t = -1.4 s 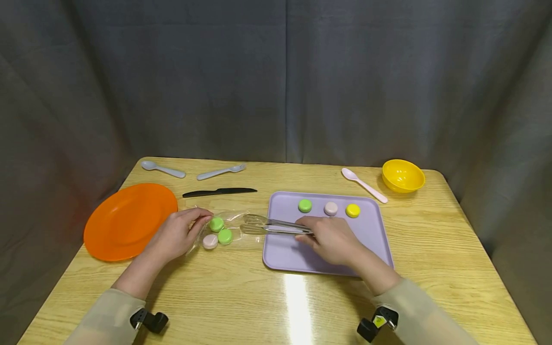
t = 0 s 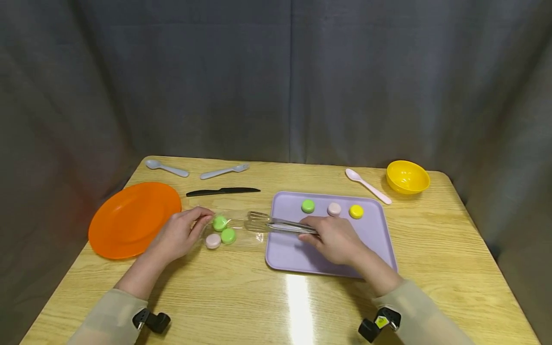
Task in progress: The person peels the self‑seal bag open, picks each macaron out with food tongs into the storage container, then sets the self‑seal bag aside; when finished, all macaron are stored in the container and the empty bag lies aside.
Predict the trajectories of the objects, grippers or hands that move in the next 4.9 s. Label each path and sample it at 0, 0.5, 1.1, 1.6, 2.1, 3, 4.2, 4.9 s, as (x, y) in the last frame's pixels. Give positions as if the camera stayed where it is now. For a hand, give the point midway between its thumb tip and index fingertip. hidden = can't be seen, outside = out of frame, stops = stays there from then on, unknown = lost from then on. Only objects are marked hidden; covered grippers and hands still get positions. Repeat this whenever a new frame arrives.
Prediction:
metal food tongs: (285, 225) (296, 228) (271, 230) (262, 233) (274, 231) (338, 229) (298, 232) (263, 227)
green macaron: (228, 235) (228, 235) (228, 235) (227, 236) (241, 233) (304, 224) stops
right hand: (300, 229) (309, 231) (285, 229) (276, 232) (290, 231) (351, 232) (312, 236) (278, 230)

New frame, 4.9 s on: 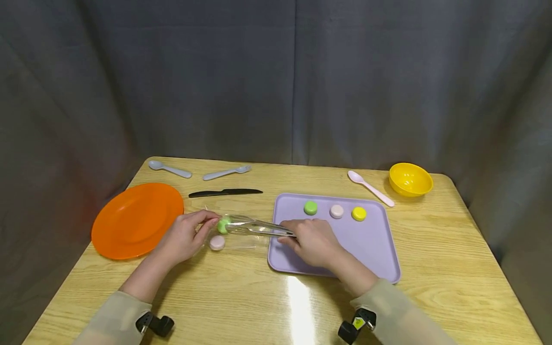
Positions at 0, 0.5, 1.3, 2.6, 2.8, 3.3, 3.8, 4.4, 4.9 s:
metal food tongs: (266, 228) (257, 229) (268, 229) (357, 231) (365, 233) (373, 240) (372, 237) (332, 237) (297, 235)
green macaron: (224, 225) (224, 226) (235, 226) (319, 222) (327, 223) (336, 230) stops
right hand: (280, 232) (271, 230) (284, 232) (370, 240) (377, 239) (386, 244) (383, 242) (347, 243) (312, 239)

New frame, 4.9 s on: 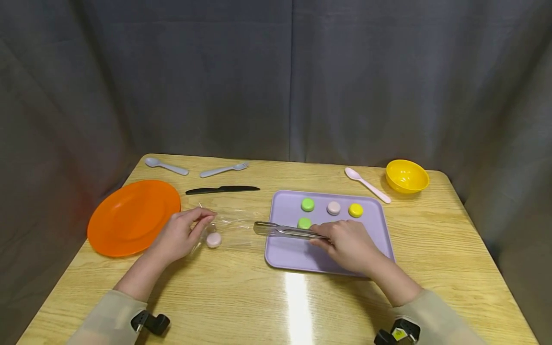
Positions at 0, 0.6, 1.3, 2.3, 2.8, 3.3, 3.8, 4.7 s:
metal food tongs: (294, 232) (271, 227) (249, 233) (253, 232) (281, 227) (322, 223) (359, 224) (396, 240)
pink macaron: (213, 240) (213, 240) (213, 240) (218, 234) (246, 227) (283, 219) (318, 215) (358, 228)
right hand: (309, 236) (286, 230) (267, 232) (270, 232) (299, 229) (336, 228) (371, 230) (409, 248)

